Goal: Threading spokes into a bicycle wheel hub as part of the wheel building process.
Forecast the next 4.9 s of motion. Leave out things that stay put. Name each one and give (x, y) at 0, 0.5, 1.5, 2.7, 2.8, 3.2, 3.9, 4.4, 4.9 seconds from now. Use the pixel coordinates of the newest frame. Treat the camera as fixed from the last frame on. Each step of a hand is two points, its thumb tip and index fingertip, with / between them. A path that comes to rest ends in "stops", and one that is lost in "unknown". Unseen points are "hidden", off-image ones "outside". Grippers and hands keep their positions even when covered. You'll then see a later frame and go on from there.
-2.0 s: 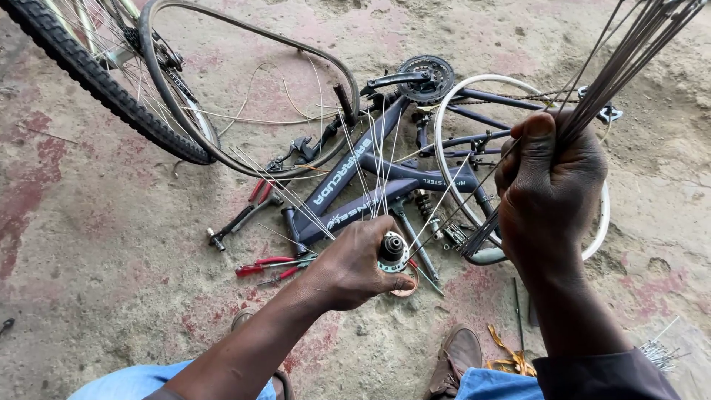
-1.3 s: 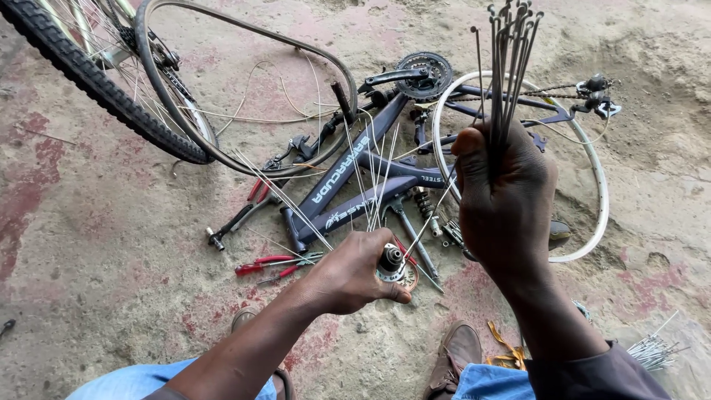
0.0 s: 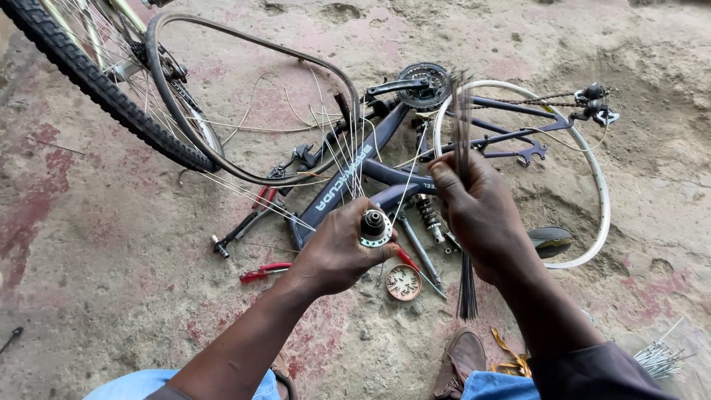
silver bicycle wheel hub: (374, 228) (385, 233) (374, 206) (380, 228) (378, 227) (370, 223) (381, 233) (394, 245) (395, 248)
bundle of metal spokes: (462, 189) (431, 224) (428, 220) (421, 213) (419, 215) (416, 215) (469, 209) (556, 146) (588, 140)
left hand: (399, 251)/(393, 213) (401, 251)/(396, 218) (408, 226)/(388, 204) (411, 246)/(396, 226) (410, 249)/(399, 230) (397, 236)/(383, 224) (410, 246)/(397, 231) (426, 288)/(395, 252) (426, 290)/(389, 255)
right hand: (431, 171)/(435, 178) (385, 208)/(393, 231) (409, 187)/(398, 203) (424, 186)/(409, 188) (425, 188)/(410, 187) (413, 193)/(391, 195) (469, 153)/(450, 163) (551, 109)/(536, 132) (600, 92)/(569, 125)

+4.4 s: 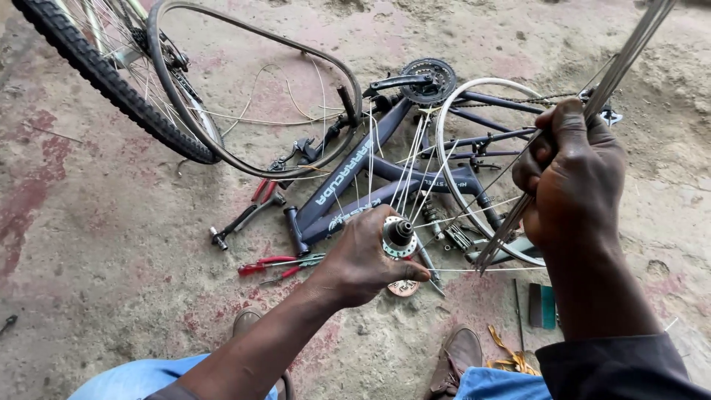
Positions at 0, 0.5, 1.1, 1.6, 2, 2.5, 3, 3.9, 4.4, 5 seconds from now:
silver bicycle wheel hub: (398, 237) (399, 240) (402, 245) (401, 246) (404, 248) (404, 252) (397, 233) (388, 213) (381, 212) (372, 208)
bundle of metal spokes: (567, 139) (600, 133) (616, 132) (603, 137) (600, 140) (535, 134) (493, 138) (471, 175) (461, 175) (427, 189)
left hand: (429, 281)/(399, 244) (429, 283)/(393, 247) (404, 212)/(393, 257) (398, 204)/(381, 238) (402, 210)/(382, 237) (405, 214)/(385, 253) (398, 214)/(403, 194) (417, 244)/(403, 216) (421, 245)/(390, 219) (410, 224)/(399, 206)
right hand: (563, 101)/(547, 124) (615, 85)/(582, 118) (642, 78)/(606, 113) (624, 78)/(588, 114) (612, 77)/(582, 117) (509, 107)/(498, 138) (462, 130)/(450, 159) (443, 159)/(435, 160) (452, 152)/(433, 151) (430, 166)/(411, 161)

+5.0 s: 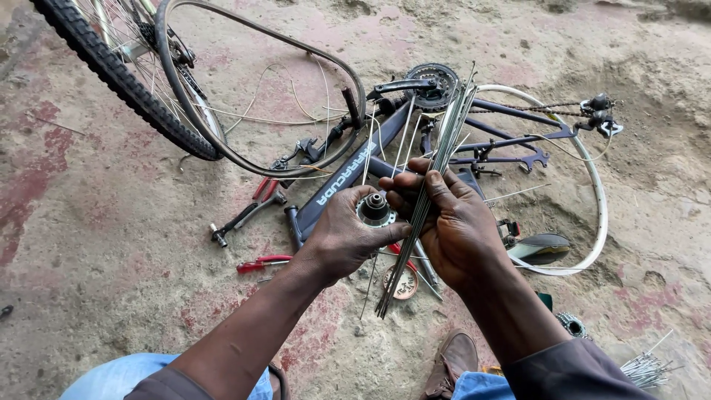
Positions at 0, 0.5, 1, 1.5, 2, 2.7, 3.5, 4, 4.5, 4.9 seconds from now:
silver bicycle wheel hub: (374, 210) (377, 215) (382, 224) (389, 226) (393, 235) (395, 239) (385, 218) (387, 214) (393, 211) (393, 209)
bundle of metal spokes: (429, 193) (430, 190) (445, 195) (537, 147) (584, 139) (565, 135) (500, 138) (480, 159) (438, 208) (432, 212)
left hand: (412, 228)/(401, 210) (411, 233)/(400, 222) (419, 244)/(407, 229) (413, 254)/(415, 188) (415, 261)/(403, 241) (414, 267)/(403, 249) (412, 247)/(404, 220) (410, 238)/(399, 212) (413, 237)/(402, 172) (409, 237)/(398, 180)
right hand: (433, 170)/(414, 165) (424, 174)/(408, 175) (431, 167)/(417, 179) (523, 119)/(509, 141) (601, 99)/(565, 126) (555, 109)/(526, 139) (489, 137)/(446, 148) (461, 144)/(441, 157) (396, 193)/(396, 199) (395, 185)/(388, 199)

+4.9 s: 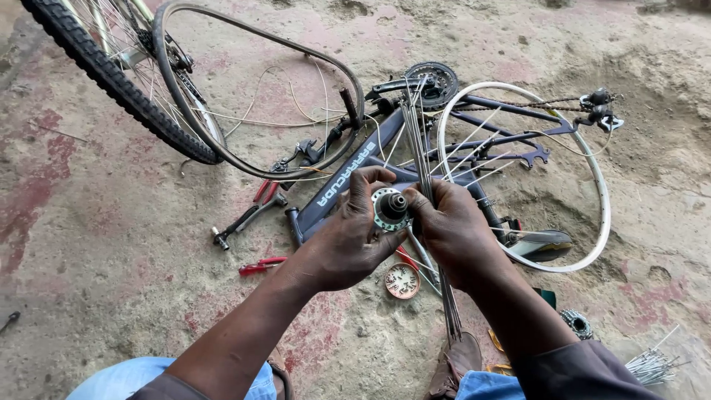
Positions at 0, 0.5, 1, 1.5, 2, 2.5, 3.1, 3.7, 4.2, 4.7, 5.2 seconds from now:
silver bicycle wheel hub: (390, 209) (392, 210) (380, 206) (381, 222) (378, 224) (386, 238) (388, 242) (390, 241) (385, 236) (384, 236) (389, 243)
bundle of metal spokes: (430, 211) (430, 211) (443, 190) (435, 191) (441, 188) (529, 131) (531, 131) (492, 139) (437, 166) (425, 172) (444, 162)
left hand: (407, 237)/(394, 180) (410, 234)/(393, 190) (401, 221)/(403, 195) (417, 230)/(403, 233) (405, 223)/(398, 235) (384, 193)/(403, 234) (390, 196)/(405, 236) (396, 200)/(403, 224) (387, 193)/(403, 210) (385, 189)/(406, 206) (395, 201)/(411, 217)
right hand: (392, 184)/(386, 199) (403, 184)/(394, 197) (451, 165)/(430, 157) (442, 168)/(425, 157) (433, 173)/(418, 179) (518, 121)/(499, 131) (520, 123)/(497, 131) (476, 141)/(460, 147) (426, 169)/(417, 166) (415, 179)/(410, 173) (432, 162)/(423, 166)

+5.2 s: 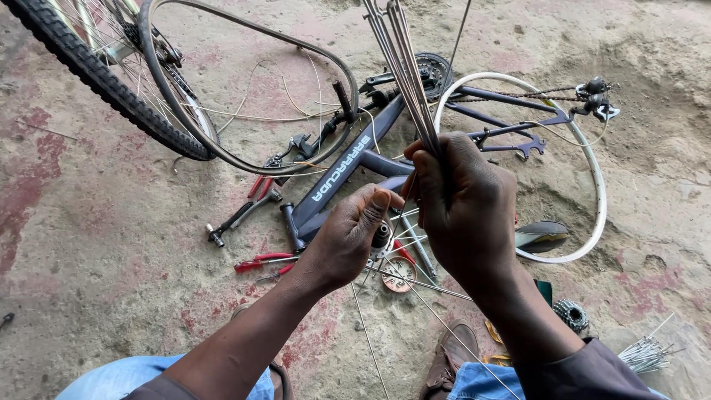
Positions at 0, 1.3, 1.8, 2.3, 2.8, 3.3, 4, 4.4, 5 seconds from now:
silver bicycle wheel hub: (380, 238) (366, 221) (362, 223) (367, 205) (361, 201) (340, 204) (339, 202) (358, 225) (371, 242)
bundle of metal spokes: (433, 153) (431, 178) (400, 221) (410, 213) (410, 212) (396, 228) (405, 215) (491, 135) (484, 137)
left hand: (386, 195)/(403, 211) (357, 171)/(386, 190) (345, 177)/(371, 162) (402, 234)/(393, 180) (390, 205)/(385, 189) (373, 185)/(372, 200) (375, 175)/(368, 200) (344, 162)/(378, 213) (364, 180)/(391, 227)
right hand: (421, 153)/(412, 158) (400, 174)/(394, 183) (368, 205)/(369, 223) (375, 184)/(371, 197) (392, 193)/(378, 214) (378, 203)/(364, 225) (372, 211)/(377, 230) (473, 117)/(454, 144) (462, 119)/(444, 146)

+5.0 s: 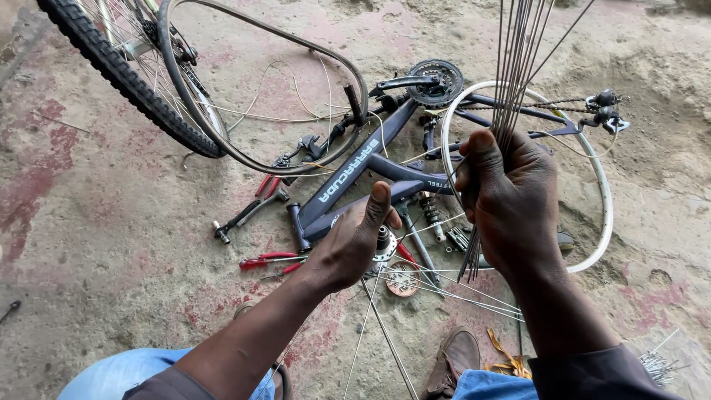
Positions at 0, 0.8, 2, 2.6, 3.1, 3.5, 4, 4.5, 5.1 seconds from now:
silver bicycle wheel hub: (382, 243) (388, 257) (370, 227) (373, 228) (371, 229) (378, 236) (377, 250) (382, 254) (382, 258)
bundle of metal spokes: (500, 144) (459, 146) (448, 159) (431, 195) (429, 194) (446, 185) (535, 126) (515, 128) (421, 161)
left hand: (379, 182)/(401, 230) (385, 193)/(403, 239) (347, 162)/(386, 208) (421, 223)/(407, 232) (408, 224)/(407, 229) (417, 237)/(412, 241) (383, 189)/(402, 238) (395, 197)/(408, 244) (388, 199)/(395, 235)
right hand: (479, 126)/(459, 152) (427, 151)/(424, 179) (443, 155)/(421, 155) (436, 167)/(418, 161) (423, 174)/(404, 177) (427, 164)/(415, 178) (527, 112)/(496, 146) (503, 122)/(475, 157) (405, 177)/(407, 208)

